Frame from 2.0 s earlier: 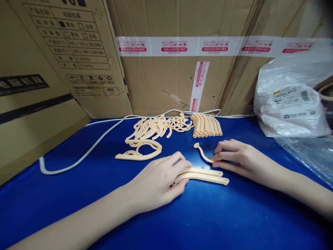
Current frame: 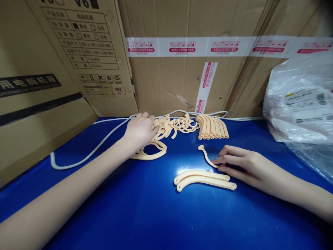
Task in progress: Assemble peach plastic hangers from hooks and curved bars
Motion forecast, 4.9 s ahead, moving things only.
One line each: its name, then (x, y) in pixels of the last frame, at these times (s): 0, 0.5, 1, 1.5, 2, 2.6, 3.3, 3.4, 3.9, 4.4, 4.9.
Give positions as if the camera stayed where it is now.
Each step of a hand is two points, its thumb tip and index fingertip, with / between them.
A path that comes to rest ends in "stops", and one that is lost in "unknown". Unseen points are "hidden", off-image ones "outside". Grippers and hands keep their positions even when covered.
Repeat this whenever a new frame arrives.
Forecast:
short peach hanger arm with notch: hidden hidden hidden hidden (142, 126) (142, 126) (137, 111) (145, 108) (192, 158) (193, 156) (189, 157)
left hand: (159, 125)/(154, 122) (162, 127)/(155, 125) (163, 128)/(155, 125) (148, 124)/(146, 129) (146, 128)/(145, 126) (150, 127)/(146, 124) (142, 109)/(141, 105) (150, 104)/(148, 97) (200, 155)/(201, 145) (200, 157)/(203, 149) (197, 156)/(196, 149)
right hand: (221, 168)/(212, 167) (223, 169)/(214, 168) (223, 170)/(215, 168) (223, 169)/(215, 167) (224, 171)/(215, 168) (223, 170)/(214, 166) (224, 170)/(215, 166) (224, 169)/(215, 166) (225, 169)/(215, 165) (226, 170)/(215, 165) (226, 172)/(216, 167)

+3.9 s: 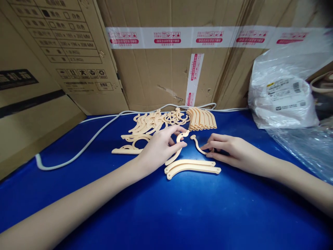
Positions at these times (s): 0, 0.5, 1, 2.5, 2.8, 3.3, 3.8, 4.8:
short peach hanger arm with notch: (178, 147) (180, 146) (177, 147) (177, 154) stops
short peach hanger arm with notch: hidden hidden hidden hidden (139, 124) (138, 118) (132, 106) (179, 153)
left hand: (186, 144)/(187, 135) (186, 146)/(189, 139) (184, 146)/(184, 140) (146, 123)/(138, 124) (145, 124)/(139, 124) (141, 117)/(139, 116) (133, 108)/(135, 106) (182, 155)/(181, 154)
right hand: (208, 155)/(201, 153) (209, 156)/(200, 153) (209, 157)/(201, 154) (210, 160)/(201, 155) stops

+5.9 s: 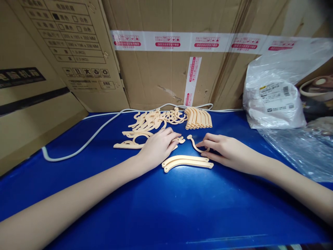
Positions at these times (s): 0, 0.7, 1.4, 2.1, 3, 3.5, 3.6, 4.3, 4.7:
peach plastic hanger hook: (196, 148) (196, 148) (196, 147) (194, 148) (194, 148) (194, 148) (194, 148) (200, 147) (202, 140)
long curved peach bar: (188, 162) (188, 162) (196, 163) (190, 163) (189, 168) (190, 168) (190, 168) (192, 172) (192, 171)
long curved peach bar: (185, 158) (185, 158) (185, 158) (189, 158) (188, 161) (188, 161) (188, 161) (188, 161) (185, 164)
short peach hanger arm with notch: (178, 138) (177, 139) (169, 140) stops
short peach hanger arm with notch: (175, 142) (174, 142) (168, 143) stops
left hand: (178, 141)/(181, 137) (176, 140)/(179, 141) (187, 167)/(188, 163) (180, 161)/(183, 162) (180, 164)/(180, 166) (181, 164)/(180, 166) (180, 164)/(181, 166) (185, 173)/(182, 171) (186, 172)/(181, 167)
right hand: (202, 153)/(196, 149) (201, 153)/(196, 149) (202, 138)/(191, 136) (192, 133)/(192, 135) (202, 142)/(196, 140) (205, 143)/(201, 144) (206, 144)/(201, 143) (202, 141)/(195, 139) (200, 138)/(198, 137)

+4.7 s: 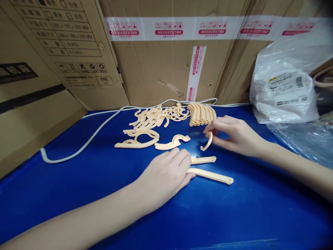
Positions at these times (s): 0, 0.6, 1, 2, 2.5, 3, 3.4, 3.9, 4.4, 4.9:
peach plastic hanger hook: (210, 139) (194, 127) (193, 129) (199, 126) (198, 128) (198, 130) (196, 130) (194, 134) (194, 136) (194, 138)
long curved peach bar: (200, 172) (193, 149) (162, 152) (179, 159) (182, 159) (180, 156) (181, 156) (184, 157) (184, 160) (183, 162)
left hand: (194, 174)/(188, 168) (179, 137)/(177, 130) (176, 133)/(178, 141) (181, 163)/(179, 166) (184, 165)/(184, 164) (182, 162)/(184, 156) (182, 161)/(185, 154) (185, 164)/(185, 158) (185, 166)/(185, 160) (184, 166)/(182, 161)
right hand: (208, 136)/(205, 135) (188, 142)/(191, 146) (189, 140)/(191, 146) (192, 137)/(197, 130) (191, 140)/(191, 128) (193, 139)/(185, 122) (193, 140)/(184, 122) (192, 144)/(182, 126) (193, 147)/(181, 128) (192, 150)/(182, 131)

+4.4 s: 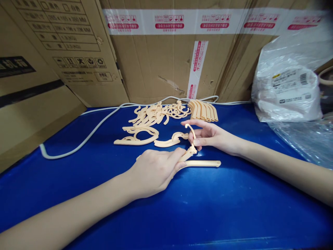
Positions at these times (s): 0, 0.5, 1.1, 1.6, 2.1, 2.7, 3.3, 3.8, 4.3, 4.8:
peach plastic hanger hook: (194, 133) (194, 135) (196, 135) (198, 133) (201, 134) (201, 136) (199, 135) (194, 137) (194, 135) (195, 134)
left hand: (184, 163)/(185, 157) (183, 162)/(181, 158) (182, 164)/(182, 159) (183, 163)/(177, 160) (185, 163)/(177, 162) (186, 166)/(177, 166) (186, 162)/(182, 162) (185, 163)/(182, 160) (184, 161)/(184, 156) (182, 159)/(183, 152)

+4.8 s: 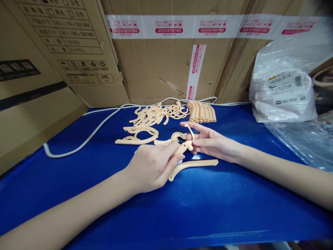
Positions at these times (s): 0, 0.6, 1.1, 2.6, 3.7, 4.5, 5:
left hand: (179, 156)/(181, 150) (179, 155)/(180, 152) (177, 156)/(178, 155) (180, 157)/(176, 156) (180, 158)/(172, 160) stops
right hand: (192, 142)/(180, 124) (192, 142)/(181, 123) (190, 145)/(180, 125) (193, 143)/(183, 124) (189, 146)/(178, 128) (187, 146)/(178, 131) (187, 148)/(178, 132)

